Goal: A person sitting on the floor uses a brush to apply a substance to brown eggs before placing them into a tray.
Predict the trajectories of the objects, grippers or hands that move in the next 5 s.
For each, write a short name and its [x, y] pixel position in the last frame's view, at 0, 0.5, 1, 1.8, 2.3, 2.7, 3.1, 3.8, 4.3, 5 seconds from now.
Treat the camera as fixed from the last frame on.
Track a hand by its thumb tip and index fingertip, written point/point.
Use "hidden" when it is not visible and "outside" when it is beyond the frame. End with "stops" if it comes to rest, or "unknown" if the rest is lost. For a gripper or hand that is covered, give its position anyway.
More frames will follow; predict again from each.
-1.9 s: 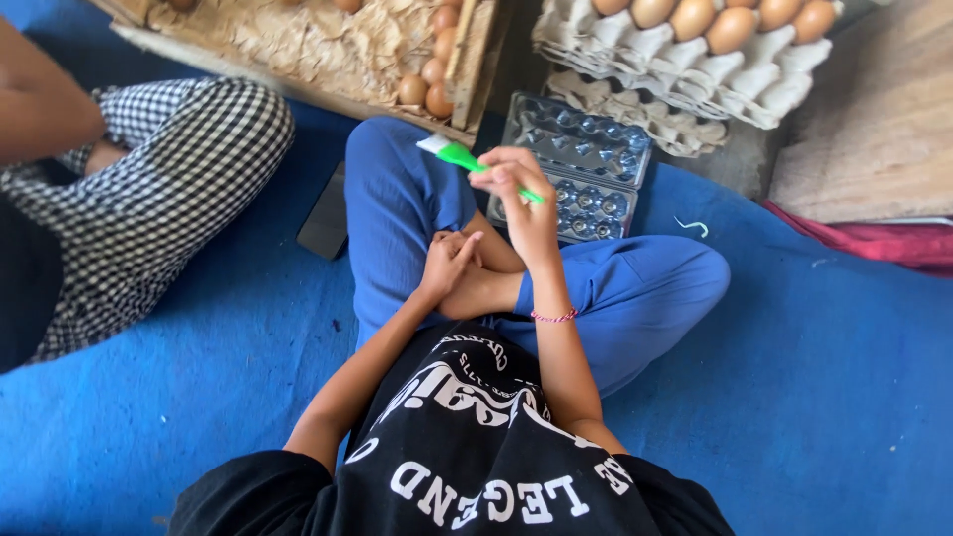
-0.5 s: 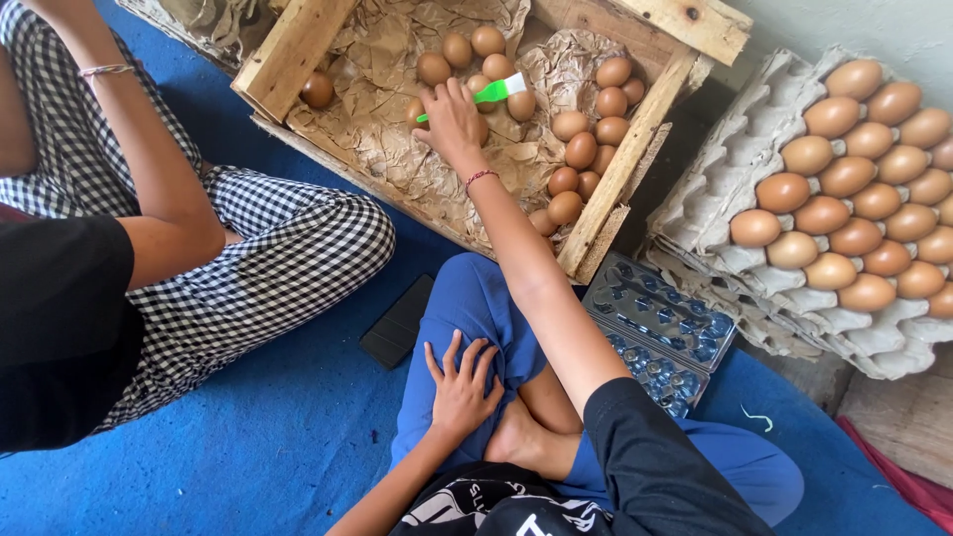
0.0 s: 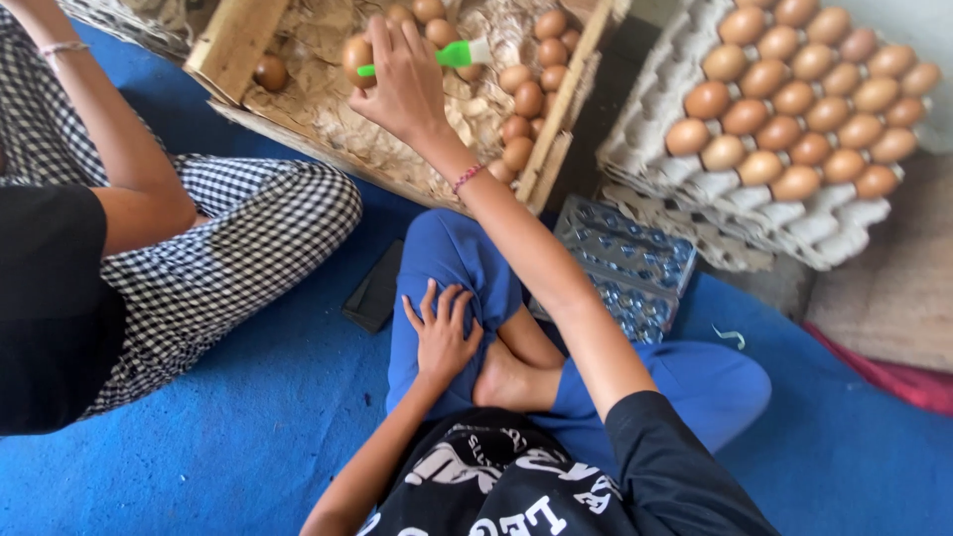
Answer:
green brush with white bristles: [426, 61] [714, 393] [766, 515] outside outside outside outside outside outside outside
brown egg: [362, 60] [632, 371] [704, 452] [704, 481] [687, 501] [684, 503] [689, 492] [690, 480] [687, 465] [695, 465]
left hand: [475, 322]/[465, 293] [571, 388]/[581, 314] [687, 505]/[712, 397] [691, 522]/[729, 450] [682, 533]/[710, 465] [675, 534]/[707, 464] [670, 528]/[700, 451] [666, 520]/[708, 443] [664, 512]/[701, 430] [668, 510]/[714, 425]
right hand: [363, 82]/[371, 32] [591, 391]/[657, 342] [655, 455]/[749, 428] outside outside outside outside outside outside outside

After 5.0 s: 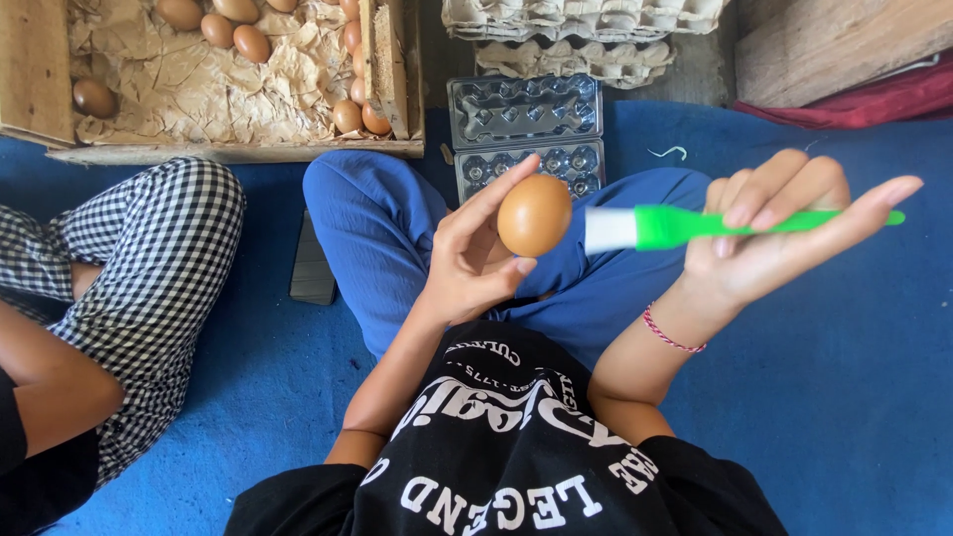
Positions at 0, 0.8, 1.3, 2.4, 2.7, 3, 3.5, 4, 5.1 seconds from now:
green brush with white bristles: [737, 225] [703, 214] [649, 198] [626, 182] [635, 159] [643, 122] [651, 126] [649, 115] [632, 141]
brown egg: [535, 214] [525, 216] [523, 236] [513, 235] [517, 235] [519, 238] [517, 233] [519, 232] [532, 238]
left hand: [532, 268]/[532, 167] [510, 176]/[557, 151] [511, 178]/[560, 138] [501, 172]/[568, 138] [504, 169]/[576, 140] [508, 171]/[577, 143] [507, 166]/[576, 138] [514, 167]/[572, 147] [524, 166]/[588, 150]
right hand: [900, 218]/[772, 236] [848, 200]/[729, 220] [745, 137]/[676, 189] [699, 102]/[641, 157] [711, 63]/[660, 130] [691, 31]/[646, 104] [705, 36]/[655, 107] [697, 30]/[650, 99] [672, 57]/[635, 122]

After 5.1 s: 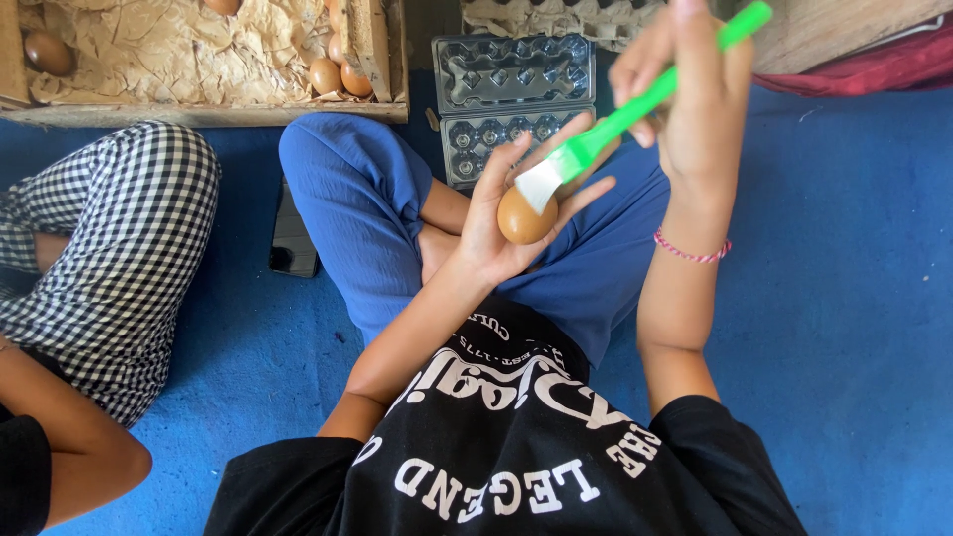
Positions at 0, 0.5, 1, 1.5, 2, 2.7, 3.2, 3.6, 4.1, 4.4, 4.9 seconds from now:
green brush with white bristles: [640, 107] [658, 200] [696, 213] [701, 233] [694, 181] [668, 108] [603, 123] [627, 101] [646, 91] [633, 63] [643, 51]
brown egg: [527, 213] [519, 166] [528, 152] [553, 182] [548, 184] [539, 183] [538, 179] [539, 181] [542, 191] [547, 187] [548, 186]
left hand: [520, 134]/[589, 117] [496, 134]/[523, 125] [496, 164]/[537, 104] [563, 239]/[545, 136] [566, 242]/[549, 140] [563, 231]/[531, 123] [557, 227]/[534, 141] [557, 231]/[531, 145] [556, 235]/[532, 150] [557, 236]/[532, 146] [560, 237]/[516, 127]
right hand: [690, 11]/[644, 87] [770, 205]/[686, 196] [814, 252]/[734, 217] [855, 233]/[742, 231] [798, 117]/[698, 174] outside/[686, 53] outside/[618, 66] outside/[641, 38] outside outside/[664, 11] outside

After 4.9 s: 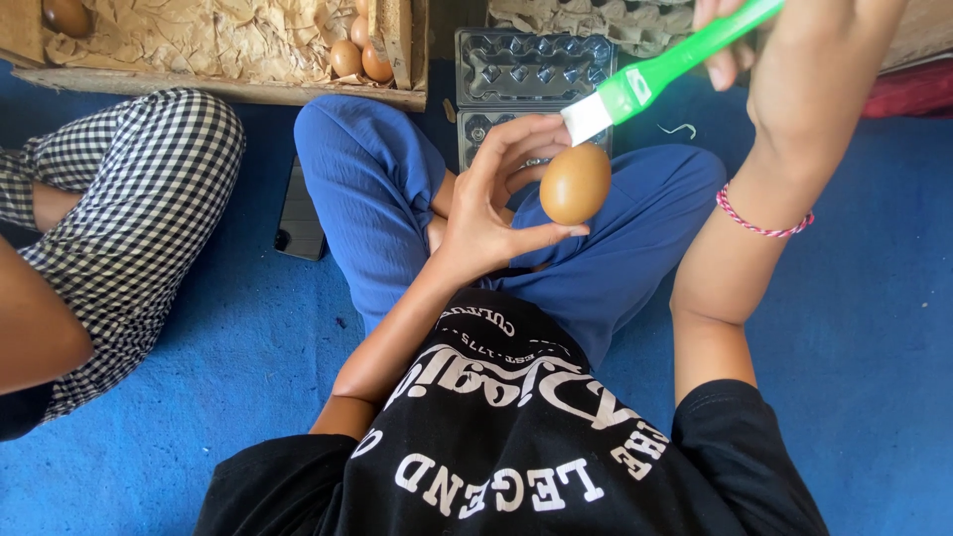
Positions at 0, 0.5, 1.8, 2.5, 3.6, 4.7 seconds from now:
green brush with white bristles: [688, 54] [679, 73] [759, 111] [735, 168] [701, 173] [675, 184]
brown egg: [575, 183] [575, 187] [570, 183] [570, 177] [556, 163] [532, 163]
left hand: [581, 235]/[550, 120] [580, 237]/[552, 124] [581, 227]/[567, 146] [591, 233]/[569, 135] [538, 185]/[571, 113] [516, 116]/[551, 107]
right hand: outside/[726, 4] outside [906, 22]/[822, 71] [860, 136]/[777, 175] [823, 151]/[743, 172] [768, 166]/[714, 182]

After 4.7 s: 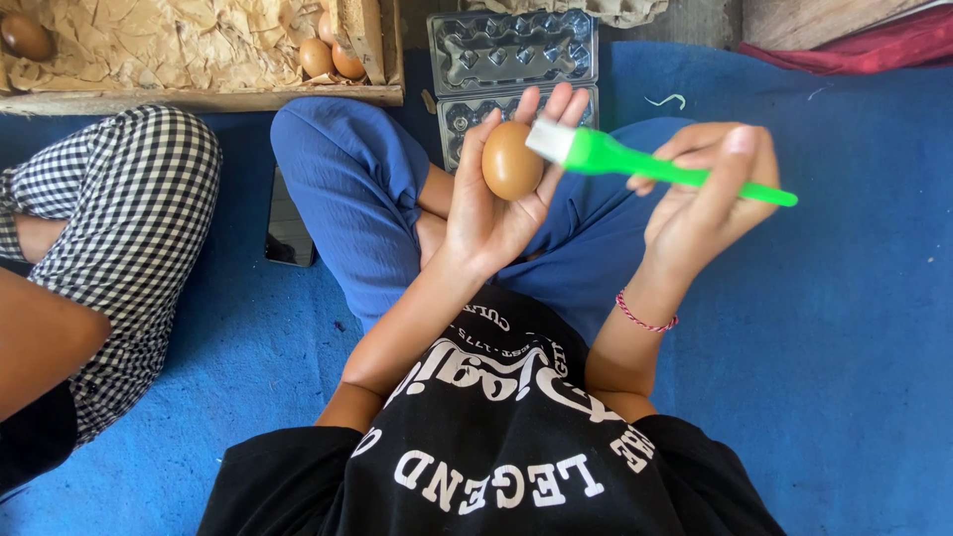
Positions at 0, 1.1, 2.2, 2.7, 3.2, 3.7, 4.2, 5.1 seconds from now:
green brush with white bristles: [660, 170] [638, 139] [690, 190] [624, 270] [650, 215] [503, 132] [559, 197] [658, 202]
brown egg: [512, 159] [516, 172] [509, 173] [499, 170] [506, 171] [519, 181] [505, 168] [504, 177]
left hand: [491, 112]/[526, 99] [504, 129]/[572, 96] [483, 91]/[569, 60] [475, 94]/[559, 57] [487, 96]/[569, 65] [501, 127]/[552, 122] [477, 96]/[570, 88] [477, 94]/[567, 75]
right hand: [755, 144]/[701, 163] [519, 214]/[549, 108] [625, 206]/[604, 147] [668, 337]/[613, 255] [688, 304]/[632, 219] [458, 175]/[501, 164] [521, 253]/[541, 213] [730, 177]/[647, 189]

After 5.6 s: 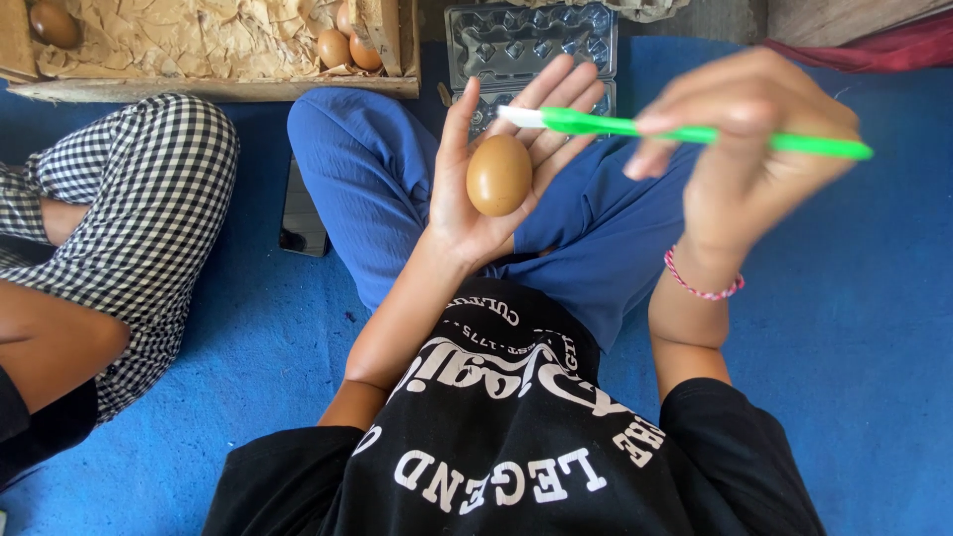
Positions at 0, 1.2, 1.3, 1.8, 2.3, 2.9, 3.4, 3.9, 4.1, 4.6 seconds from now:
green brush with white bristles: [679, 132] [617, 214] [652, 237] [581, 169] [615, 171] [673, 174] [623, 218] [682, 194] [684, 167] [593, 118]
brown egg: [499, 174] [518, 156] [511, 145] [522, 151] [529, 159] [511, 155] [499, 145] [495, 147] [498, 156] [532, 166]
left hand: [468, 83]/[565, 59] [500, 76]/[569, 31] [493, 73]/[563, 30] [509, 68]/[589, 39] [513, 72]/[600, 52] [488, 78]/[554, 30] [472, 78]/[523, 20] [475, 85]/[524, 29] [477, 91]/[528, 38] [510, 98]/[580, 65]
right hand: [734, 113]/[651, 124] [590, 217]/[599, 207] [617, 221]/[617, 216] [521, 160]/[570, 171] [567, 150]/[579, 160] [779, 188]/[676, 169] [683, 263]/[624, 220] [778, 220]/[680, 202] [665, 182]/[650, 187] [529, 195]/[534, 127]

